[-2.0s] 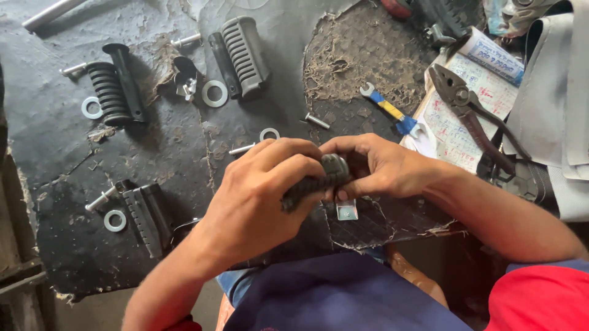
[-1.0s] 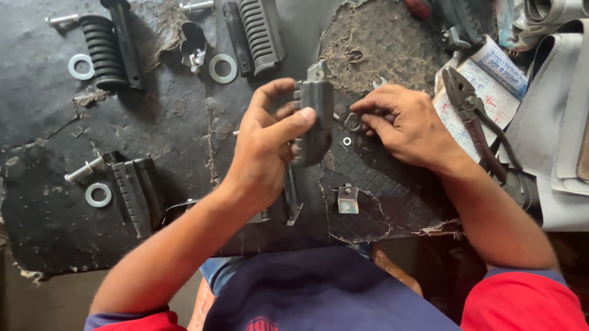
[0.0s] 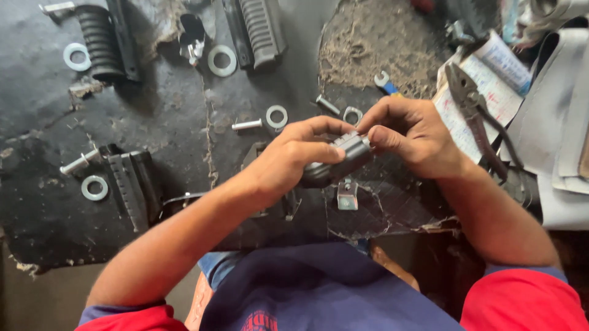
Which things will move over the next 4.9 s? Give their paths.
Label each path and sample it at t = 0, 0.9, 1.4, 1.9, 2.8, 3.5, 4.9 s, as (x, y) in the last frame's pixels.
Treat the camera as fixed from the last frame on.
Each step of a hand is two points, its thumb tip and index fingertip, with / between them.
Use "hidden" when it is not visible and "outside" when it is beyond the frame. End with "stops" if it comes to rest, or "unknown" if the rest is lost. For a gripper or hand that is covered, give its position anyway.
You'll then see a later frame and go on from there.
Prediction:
dark ribbed rubber footrest pad: (335, 162) (309, 141) (323, 149) (330, 163) (395, 161) (389, 158) (390, 167)
silver metal footrest shaft: (364, 143) (383, 120) (384, 116) (375, 158) (389, 152) (365, 155) (365, 155)
small silver L-shaped bracket: (347, 197) (347, 197) (347, 197) (347, 197) (347, 197) (345, 177) (380, 170)
left hand: (338, 153)/(358, 135) (309, 112)/(332, 107) (328, 130)/(325, 111) (335, 154)/(325, 137) (354, 163)/(343, 151) (339, 194)/(332, 165) (344, 172)/(347, 154)
right hand: (372, 132)/(363, 127) (422, 87)/(410, 87) (415, 94)/(401, 81) (378, 139)/(367, 124) (392, 132)/(390, 118) (385, 146)/(383, 122) (368, 163)/(368, 149)

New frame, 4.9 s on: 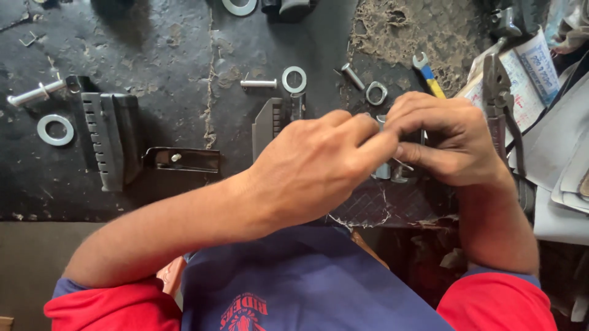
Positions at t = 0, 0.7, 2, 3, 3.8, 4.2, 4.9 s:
small silver L-shaped bracket: (401, 162) (411, 191) (413, 199) (417, 193) (411, 187) stops
small dark metal bushing: hidden (410, 173) (406, 181) (440, 138) (416, 171) (405, 175) (404, 167)
left hand: (367, 160)/(376, 140) (389, 183)/(404, 167) (379, 192)/(391, 173) (381, 189)/(398, 175) (385, 182)/(400, 168) (383, 183)/(398, 169) (387, 175)/(395, 166)
right hand: (391, 153)/(393, 137) (421, 174)/(413, 165) (412, 187)/(413, 171) (447, 143)/(448, 130) (418, 180)/(423, 165) (411, 183)/(410, 171) (422, 179)/(412, 170)

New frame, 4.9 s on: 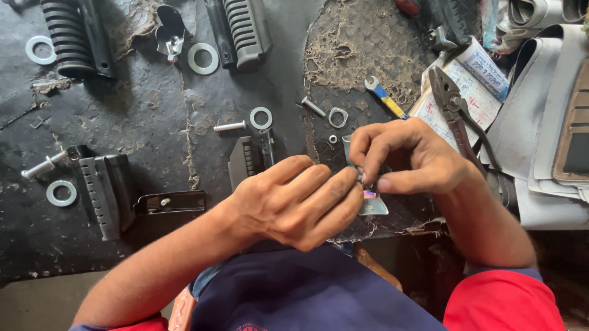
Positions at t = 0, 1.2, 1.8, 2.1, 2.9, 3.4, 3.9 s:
small silver L-shaped bracket: (372, 200) (369, 185) (369, 183) (372, 185) (373, 188) (374, 192) (382, 191)
small dark metal bushing: (366, 182) (362, 174) (359, 170) (360, 171) (363, 175) (363, 177) (368, 178)
left hand: (344, 192)/(348, 183) (340, 185)/(346, 170) (341, 181)/(346, 168) (342, 179)/(349, 167) (336, 189)/(351, 171) (339, 188)/(350, 174) (336, 193)/(351, 179)
right hand: (385, 191)/(373, 183) (391, 187)/(360, 165) (366, 188)/(356, 160) (370, 179)/(362, 160) (365, 186)/(359, 164) stops

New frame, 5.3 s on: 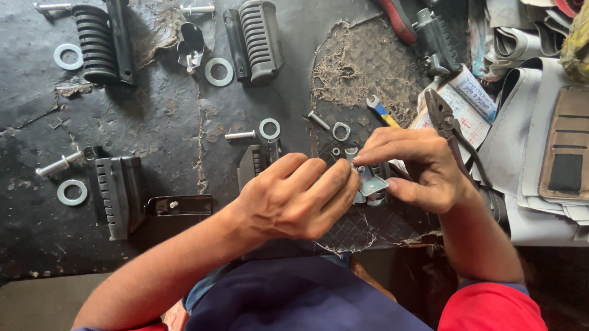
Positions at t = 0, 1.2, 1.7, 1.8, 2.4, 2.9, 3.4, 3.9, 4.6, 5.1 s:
small silver L-shaped bracket: (371, 181) (365, 174) (368, 179) (368, 180) (334, 186) (338, 179) (333, 182) stops
grey flat rubber footrest pad: (253, 170) (253, 170) (253, 170) (253, 170) (253, 170) (253, 170) (253, 170) (264, 175) (268, 152) (218, 121)
glossy black metal shaft with end plate: (277, 153) (277, 153) (277, 153) (277, 153) (277, 153) (277, 153) (277, 153) (282, 177) (318, 156) (326, 145)
left hand: (346, 186)/(349, 168) (338, 159)/(329, 151) (342, 179)/(344, 161) (339, 179)/(344, 162) (310, 162)/(303, 159) (278, 118)/(247, 119) (238, 134)/(216, 143) (276, 191)/(244, 171) (249, 140)/(258, 120) (212, 123)/(212, 99)
right hand: (391, 189)/(363, 161) (360, 197)/(361, 152) (371, 206)/(360, 152) (369, 206)/(359, 152) (337, 200)/(337, 172) (342, 198)/(338, 167) (340, 163)/(345, 145) (292, 228)/(291, 201) (345, 182)/(345, 157) (359, 164)/(355, 138)

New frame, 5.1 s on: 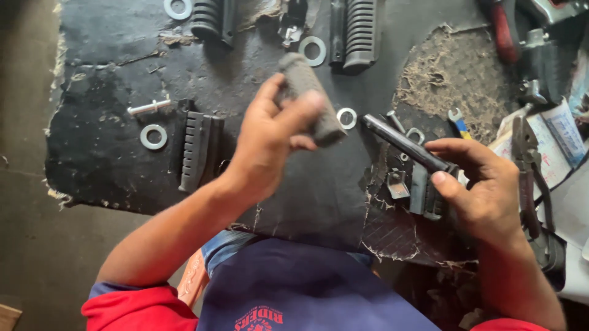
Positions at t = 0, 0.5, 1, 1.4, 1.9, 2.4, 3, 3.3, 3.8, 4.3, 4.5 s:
grey flat rubber footrest pad: (311, 99) (328, 129) (344, 127) (346, 123) (354, 125) (350, 157) (335, 166) stops
glossy black metal shaft with end plate: (408, 147) (420, 134) (424, 135) (416, 145) (384, 166) (365, 166) (352, 169) stops
round ribbed black rubber sleeve: (207, 17) (207, 17) (207, 17) (207, 17) (207, 17) (207, 17) outside outside outside (274, 16) (282, 29)
black metal rod with round flange: (228, 20) (228, 20) (228, 20) (228, 20) (228, 20) (228, 20) (228, 20) (228, 20) (304, 50) (406, 91) (364, 105)
left hand: (312, 100)/(306, 75) (333, 147)/(345, 114) (348, 145)/(348, 107) (341, 146)/(343, 112) (337, 122)/(356, 123) (360, 179)/(337, 146) outside outside outside outside outside/(278, 8)
right hand: (436, 174)/(435, 147) (462, 155)/(459, 131) (439, 152)/(461, 137) (425, 163)/(449, 143) (372, 206)/(399, 190) (364, 212)/(373, 197) (386, 174)/(397, 163) (336, 88)/(341, 73) outside (432, 120)/(451, 93) (379, 163)/(406, 116)

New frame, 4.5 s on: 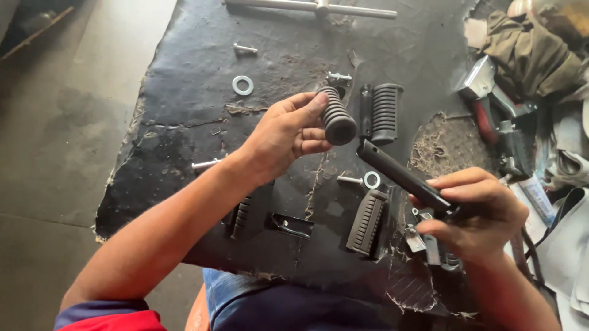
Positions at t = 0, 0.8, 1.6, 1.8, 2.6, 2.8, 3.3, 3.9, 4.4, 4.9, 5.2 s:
round ribbed black rubber sleeve: (336, 116) (330, 101) (360, 160) (360, 158) (349, 172) (342, 167) (339, 187) (345, 195) (356, 166) (356, 190) (359, 184)
black metal rod with round flange: (408, 179) (384, 164) (394, 172) (393, 172) (431, 190) (423, 184) (421, 200) (403, 214) (421, 175) (409, 196) (428, 206)
left hand: (319, 96)/(333, 101) (319, 105)/(318, 64) (361, 175)/(368, 141) (360, 175)/(366, 142) (359, 193)/(359, 151) (353, 191)/(360, 150) (335, 206)/(328, 177) (334, 212)/(326, 185) (358, 196)/(358, 148) (364, 229)/(361, 177) (316, 113)/(354, 173)
right hand: (423, 226)/(443, 190) (399, 204)/(415, 179) (394, 185)/(394, 168) (395, 185)/(394, 168) (462, 204)/(483, 181) (447, 193)/(468, 175) (444, 205)/(475, 200) (404, 216)/(410, 204) (417, 184)/(409, 165) (397, 201)/(385, 183) (426, 210)/(424, 183)

